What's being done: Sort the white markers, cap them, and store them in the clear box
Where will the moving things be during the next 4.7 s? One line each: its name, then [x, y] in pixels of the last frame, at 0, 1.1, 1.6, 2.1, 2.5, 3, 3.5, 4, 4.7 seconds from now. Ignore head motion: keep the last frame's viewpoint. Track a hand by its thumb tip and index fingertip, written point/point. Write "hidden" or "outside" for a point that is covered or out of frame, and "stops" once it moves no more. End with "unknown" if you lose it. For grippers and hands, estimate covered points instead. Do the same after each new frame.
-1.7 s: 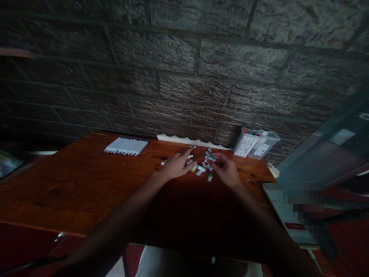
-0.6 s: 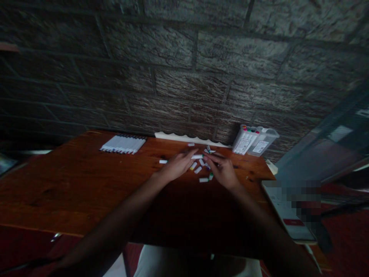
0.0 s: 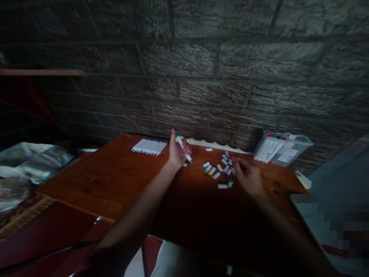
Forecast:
white marker: [184, 151] [193, 150] [205, 154] [221, 157] [224, 167] [220, 164] [226, 173] [224, 174] [223, 167]
white marker cap with green end: [179, 139] [181, 143] [193, 145] hidden hidden hidden hidden hidden hidden
white marker cap: hidden [220, 170] [226, 167] [242, 162] [238, 166] [237, 166] [244, 177] [241, 179] [240, 171]
left hand: [173, 130]/[183, 145] [177, 136]/[184, 144] [191, 141]/[197, 148] [208, 149]/[211, 150] [216, 160]/[218, 164] [212, 154]/[208, 167] [215, 160]/[208, 176] [215, 159]/[207, 175] [215, 159]/[210, 168]
right hand: [233, 161]/[229, 159] [225, 174]/[222, 170] [227, 173]/[225, 168] [248, 164]/[245, 161] [243, 167]/[238, 166] [243, 167]/[240, 168] [248, 166]/[248, 185] [244, 169]/[245, 187] [243, 166]/[243, 176]

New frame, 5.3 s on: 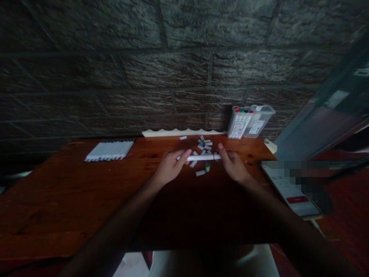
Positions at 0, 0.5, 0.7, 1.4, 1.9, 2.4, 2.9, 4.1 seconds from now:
white marker: [199, 158] [200, 160] [200, 160] [197, 155] [196, 156] [198, 155] [200, 155] [216, 146]
left hand: [190, 153]/[187, 164] [191, 156]/[186, 166] [190, 155]/[184, 167] [187, 152]/[184, 162] [185, 151]/[184, 159] [183, 149]/[185, 150] [188, 150]/[190, 148] [215, 138]/[215, 135]
right hand: [219, 146]/[224, 164] [216, 149]/[223, 165] [216, 150]/[225, 167] [215, 149]/[215, 158] [213, 154]/[211, 155] [212, 153]/[210, 161] [207, 160]/[203, 157] [215, 159]/[213, 152]

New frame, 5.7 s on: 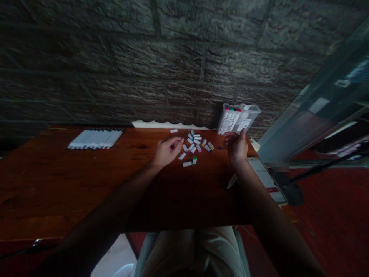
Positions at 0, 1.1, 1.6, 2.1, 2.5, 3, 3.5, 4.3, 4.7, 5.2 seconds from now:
white marker: [232, 182] [232, 182] [232, 182] [232, 182] [232, 182] [228, 185] [215, 162] [200, 132] [189, 140] [180, 145]
left hand: [184, 142]/[184, 142] [177, 136]/[177, 138] [178, 137]/[178, 138] [176, 136]/[177, 137] [178, 137]/[179, 139] [203, 178]/[202, 171] [190, 166]/[192, 165] [178, 155]/[181, 150] [177, 155]/[179, 148] [177, 157]/[178, 154]

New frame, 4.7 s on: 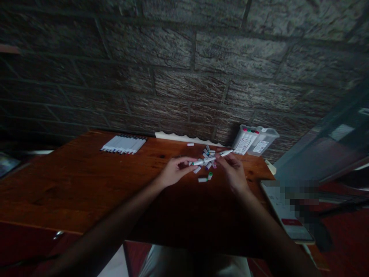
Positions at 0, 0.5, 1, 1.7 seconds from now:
white marker: [217, 156] [208, 160] [194, 160] [198, 164]
left hand: [196, 167]/[198, 161] [195, 170]/[195, 166] [180, 158]/[180, 157] [188, 167]/[190, 164]
right hand: [218, 155]/[218, 154] [203, 162]/[202, 161] [192, 165]/[191, 166] [203, 161]/[206, 161]

